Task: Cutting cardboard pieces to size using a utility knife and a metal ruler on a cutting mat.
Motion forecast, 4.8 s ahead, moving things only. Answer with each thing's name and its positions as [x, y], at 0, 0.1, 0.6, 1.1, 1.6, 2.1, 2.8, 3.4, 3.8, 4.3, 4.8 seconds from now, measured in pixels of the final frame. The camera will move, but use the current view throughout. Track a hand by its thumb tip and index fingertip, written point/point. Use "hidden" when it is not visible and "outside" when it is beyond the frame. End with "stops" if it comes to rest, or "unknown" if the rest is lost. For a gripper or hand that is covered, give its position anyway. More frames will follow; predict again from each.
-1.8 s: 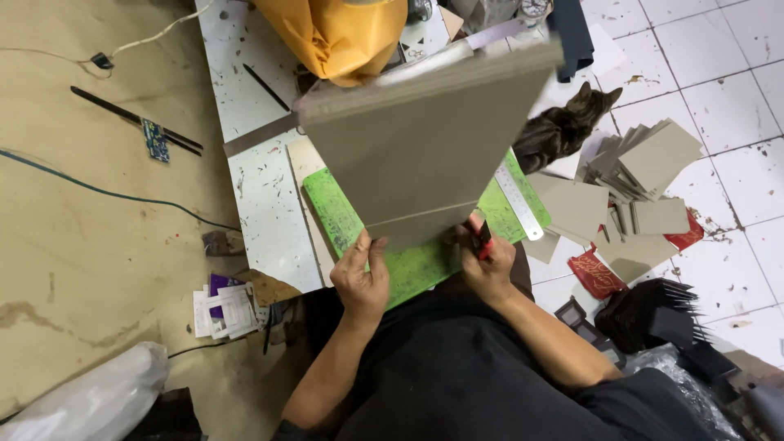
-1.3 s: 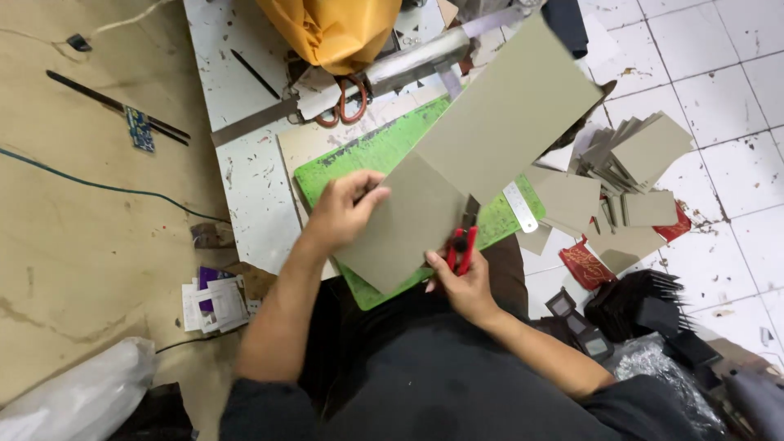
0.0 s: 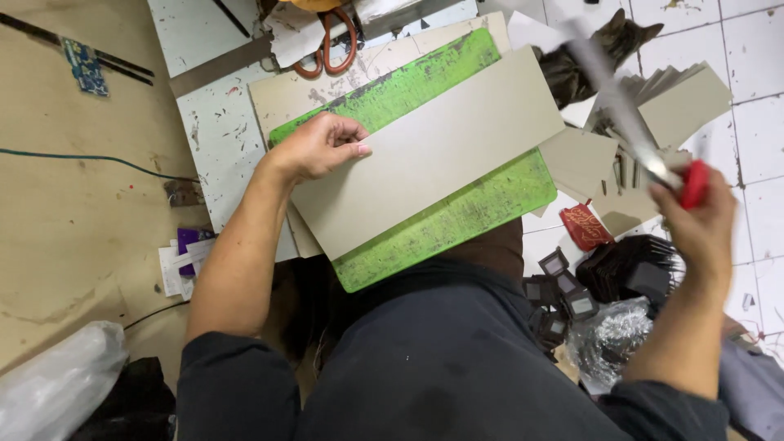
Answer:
red utility knife: [693, 184] [735, 203] [543, 205] [571, 111] [567, 123] [425, 170] [441, 189] [434, 206] [432, 208] [437, 199] [510, 189]
steel ruler: [616, 104] [673, 97] [479, 131] [480, 138] [480, 138] [480, 138] [480, 138] [480, 138] [480, 138] [480, 138] [473, 129]
left hand: [371, 151]/[366, 158] [368, 148]/[360, 157] [359, 154]/[345, 116] [353, 246]/[303, 217] [350, 248]/[305, 218] [348, 243]/[304, 222] [336, 239]/[275, 210] [391, 153]/[382, 127] [393, 157]/[384, 145] [311, 207]/[275, 188] [311, 197]/[271, 177]
right hand: [651, 188]/[674, 167] [685, 195]/[705, 187] [522, 214]/[530, 205] [553, 121]/[570, 139] [546, 132]/[572, 156] [418, 183]/[418, 154] [425, 203]/[427, 174] [442, 201]/[437, 191] [442, 199]/[437, 192] [439, 203]/[426, 183] [506, 189]/[498, 165]

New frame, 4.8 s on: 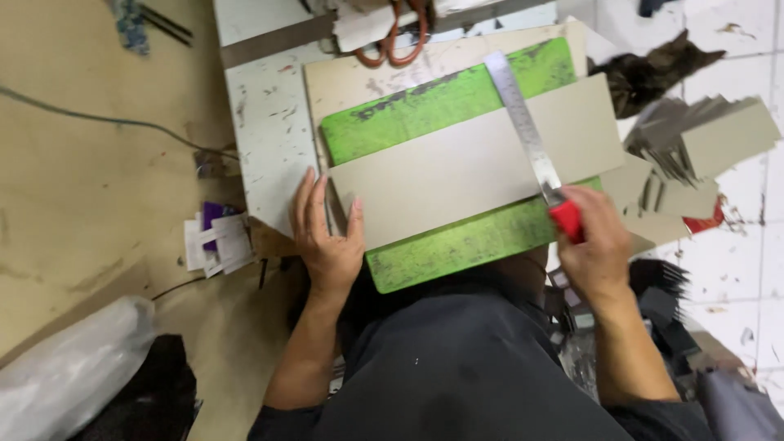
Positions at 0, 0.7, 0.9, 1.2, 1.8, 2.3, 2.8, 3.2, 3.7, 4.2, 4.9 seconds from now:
red utility knife: [565, 217] [582, 245] [563, 256] [499, 277] [495, 270] stops
steel ruler: [535, 149] [533, 158] [530, 154] [470, 171] stops
left hand: [359, 199]/[324, 175] [468, 222]/[455, 157] [470, 224]/[457, 154] [471, 190]/[461, 140] [465, 178]/[464, 139] stops
right hand: [559, 214]/[559, 191] [558, 253]/[585, 246] [540, 261]/[564, 226] [488, 279]/[500, 241] [485, 271]/[494, 238] stops

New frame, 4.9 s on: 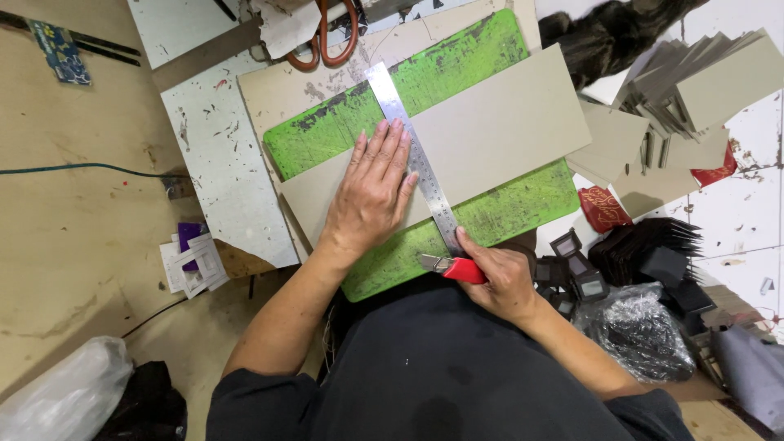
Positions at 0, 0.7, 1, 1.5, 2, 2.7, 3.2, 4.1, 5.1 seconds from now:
red utility knife: [459, 269] [458, 270] [457, 272] [458, 271] [459, 271] [459, 270] [459, 270] [444, 163] [476, 246]
left hand: [416, 176]/[409, 135] [421, 179]/[408, 136] [419, 178]/[409, 137] [419, 179]/[409, 136] [420, 178]/[409, 136] [420, 178]/[409, 135] [420, 179]/[409, 136] [447, 216]/[408, 146] [443, 215]/[407, 145]
right hand: [453, 271]/[455, 234] [453, 272]/[455, 235] [451, 274]/[455, 238] [453, 272]/[456, 237] [452, 273]/[456, 237] [455, 273]/[456, 235] [453, 273]/[455, 235] [464, 205]/[454, 159] [506, 301]/[486, 245]

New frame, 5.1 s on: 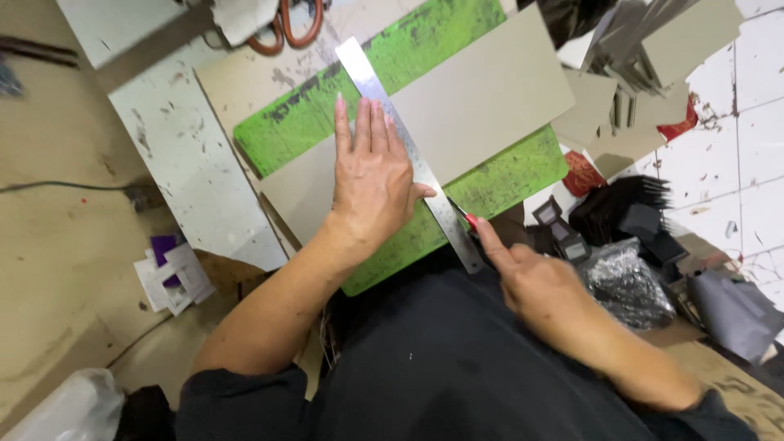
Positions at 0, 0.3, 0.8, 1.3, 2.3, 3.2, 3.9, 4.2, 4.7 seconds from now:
red utility knife: [470, 222] [429, 135] [427, 150] [467, 176] [470, 226] [456, 209] [411, 127] [418, 143] [471, 200]
right hand: [506, 273]/[480, 220] [460, 186]/[437, 130] [454, 205]/[436, 153] [501, 239]/[478, 174] [506, 278]/[480, 223] [487, 265]/[465, 211] [435, 180]/[415, 121] [436, 196]/[423, 145] [509, 261]/[481, 198]

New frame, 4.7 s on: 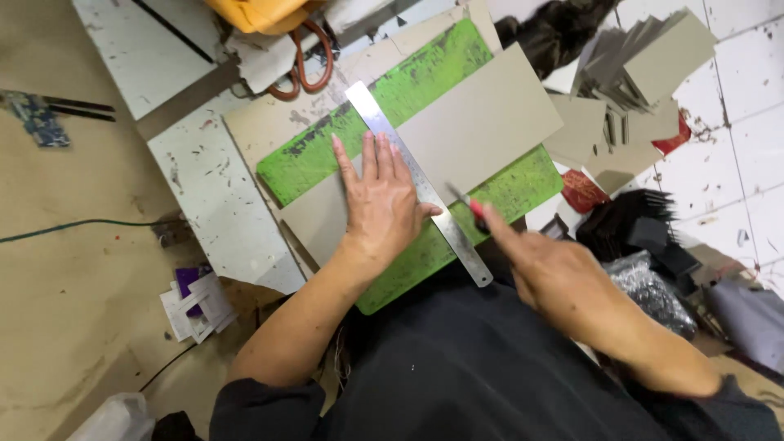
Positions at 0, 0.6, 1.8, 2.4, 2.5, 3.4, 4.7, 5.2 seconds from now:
red utility knife: [477, 211] [424, 163] [447, 197] [419, 146] [412, 139] [422, 150] [417, 157] [480, 226]
right hand: [517, 265]/[485, 208] [455, 215]/[429, 168] [478, 252]/[454, 201] [439, 192]/[422, 142] [437, 181]/[416, 134] [449, 195]/[423, 144] [432, 210]/[423, 156] [518, 279]/[490, 224]

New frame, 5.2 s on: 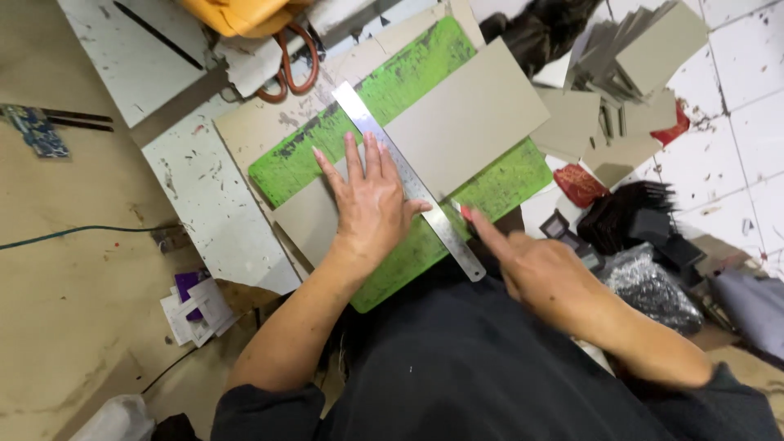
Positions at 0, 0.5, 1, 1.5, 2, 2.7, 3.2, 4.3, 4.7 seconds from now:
red utility knife: [467, 213] [400, 145] [472, 212] [458, 209] [387, 233] [407, 231] stops
steel ruler: [409, 181] [409, 181] [412, 189] [403, 148] [394, 198] [378, 175] stops
stack of long grey cardboard sheets: [453, 129] [453, 129] [453, 129] [453, 129] [453, 129] [473, 127] [487, 135] [505, 156] [546, 138]
short grey cardboard pieces: hidden hidden [337, 210] [358, 230] [336, 200] [460, 133] [484, 130] [498, 154] [543, 136]
left hand: [424, 208]/[383, 147] [422, 208]/[384, 146] [407, 210]/[355, 150] [362, 217]/[330, 207] [297, 176]/[301, 193] [434, 148]/[379, 99] [447, 165]/[426, 138] [482, 202]/[403, 100] [528, 227]/[490, 89]
right hand: [508, 266]/[478, 212] [420, 200]/[409, 144] [450, 257]/[463, 199] [453, 230]/[450, 187] [388, 250]/[386, 214] [513, 101]/[529, 65] [539, 133]/[557, 98] [566, 144]/[560, 115] [575, 171]/[566, 125]

